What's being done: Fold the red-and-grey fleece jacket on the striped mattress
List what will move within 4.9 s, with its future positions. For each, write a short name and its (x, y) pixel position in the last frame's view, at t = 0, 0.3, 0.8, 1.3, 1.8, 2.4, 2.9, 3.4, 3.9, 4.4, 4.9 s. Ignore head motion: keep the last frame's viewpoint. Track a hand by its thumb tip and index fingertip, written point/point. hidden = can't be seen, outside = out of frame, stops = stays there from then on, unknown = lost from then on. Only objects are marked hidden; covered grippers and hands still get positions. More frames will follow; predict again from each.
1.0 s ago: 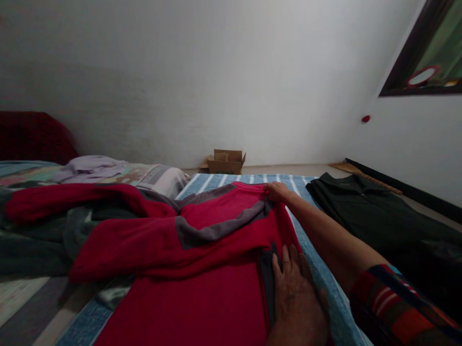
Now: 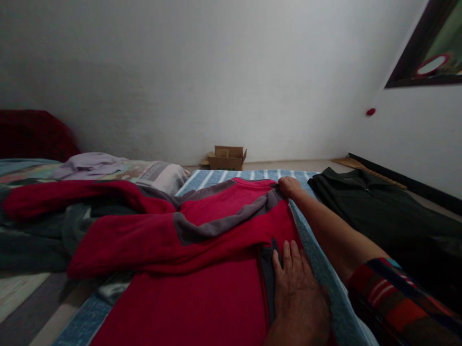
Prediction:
red-and-grey fleece jacket: (216, 257) (216, 257) (216, 257) (216, 258) (217, 257) (217, 255) (220, 255) (225, 251) (224, 253) (227, 253) (227, 256)
left hand: (324, 281)/(304, 253) (325, 281)/(309, 252) (330, 286)/(308, 252) (327, 279)/(307, 254) (329, 287)/(307, 252) (325, 282)/(308, 251) (273, 221)/(272, 220) (240, 199)/(239, 201) (242, 209)/(239, 211) (235, 211)/(232, 214) (259, 216)/(264, 214)

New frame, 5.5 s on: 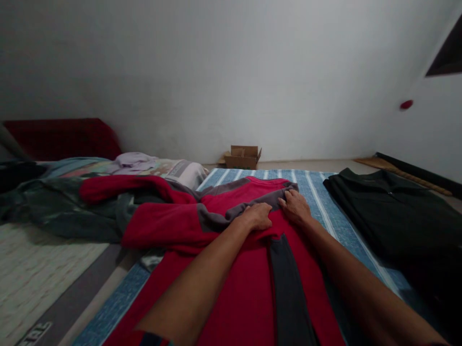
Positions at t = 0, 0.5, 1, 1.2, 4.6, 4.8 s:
red-and-grey fleece jacket: (244, 250) (230, 264) (229, 269) (230, 268) (221, 271) (225, 270)
left hand: (267, 222)/(272, 214) (205, 225)/(211, 226) (140, 243)/(130, 256) (138, 241)/(132, 251) outside outside
right hand: (279, 199)/(282, 200) (264, 216)/(263, 217) (266, 220)/(263, 216) (266, 221)/(263, 215) (267, 192)/(269, 196) (274, 191)/(274, 191)

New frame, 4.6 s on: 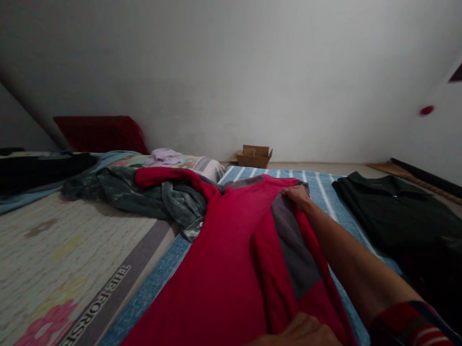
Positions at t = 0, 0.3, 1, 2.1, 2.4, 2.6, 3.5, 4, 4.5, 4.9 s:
red-and-grey fleece jacket: (242, 245) (245, 245) (245, 250) (243, 256) (245, 239) (244, 230) (251, 219) (249, 217) (250, 214) (249, 213)
left hand: outside outside (325, 319)/(328, 323) outside/(333, 317) (286, 243)/(289, 246) (286, 208)/(290, 209) (281, 190)/(284, 193) (299, 199)/(293, 196) (314, 197)/(307, 187) (314, 198)/(306, 187)
right hand: (280, 187)/(282, 190) (286, 186)/(286, 187) (292, 192)/(290, 190) (270, 243)/(268, 229) (270, 244)/(266, 228) (267, 246)/(262, 227) (267, 242)/(266, 230) (267, 241)/(264, 224) stops

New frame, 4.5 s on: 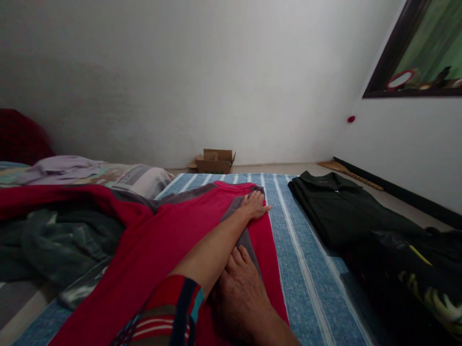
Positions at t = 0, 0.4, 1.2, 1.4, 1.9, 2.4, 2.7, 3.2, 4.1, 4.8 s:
red-and-grey fleece jacket: (195, 242) (194, 240) (185, 279) (174, 322) outside outside outside stops
left hand: (272, 206)/(265, 196) (272, 207)/(264, 195) (237, 247)/(241, 233) (237, 341)/(239, 289) outside outside outside outside outside outside
right hand: (207, 282)/(203, 254) (210, 281)/(205, 254) (214, 284)/(210, 261) (217, 286)/(215, 265) (218, 338)/(225, 306) (222, 341)/(228, 306) (223, 343)/(229, 315) (227, 342)/(231, 311) stops

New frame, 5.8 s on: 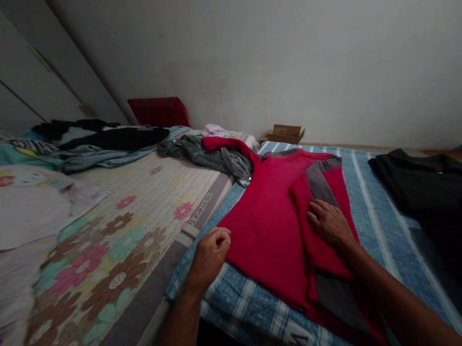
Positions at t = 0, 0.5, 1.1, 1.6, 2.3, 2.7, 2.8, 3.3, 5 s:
left hand: (228, 239)/(230, 247) (199, 291)/(188, 304) (220, 232)/(225, 236) (222, 226)/(224, 232) (216, 226)/(219, 230) (202, 252)/(200, 262) (199, 261)/(195, 271) (204, 276)/(197, 287) (255, 186)/(254, 189)

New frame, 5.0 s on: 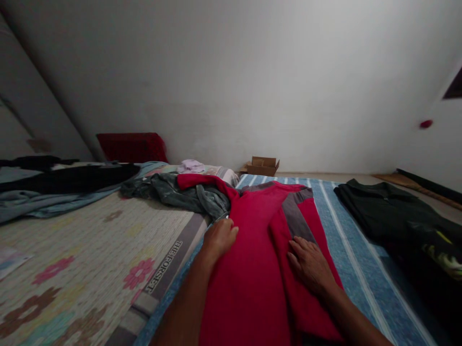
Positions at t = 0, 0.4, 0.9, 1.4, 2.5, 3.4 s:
red-and-grey fleece jacket: (261, 245) (261, 239) (260, 238) (262, 238) (260, 231) (261, 229)
left hand: (235, 231)/(235, 233) (234, 209)/(232, 209) (233, 207)/(232, 212) (233, 205)/(234, 214) (236, 208)/(231, 209) (235, 206)/(231, 208)
right hand: (290, 253)/(287, 244) (291, 256)/(288, 245) (292, 259)/(289, 247) (272, 243)/(269, 242) (227, 237)/(228, 221) (225, 239)/(223, 226)

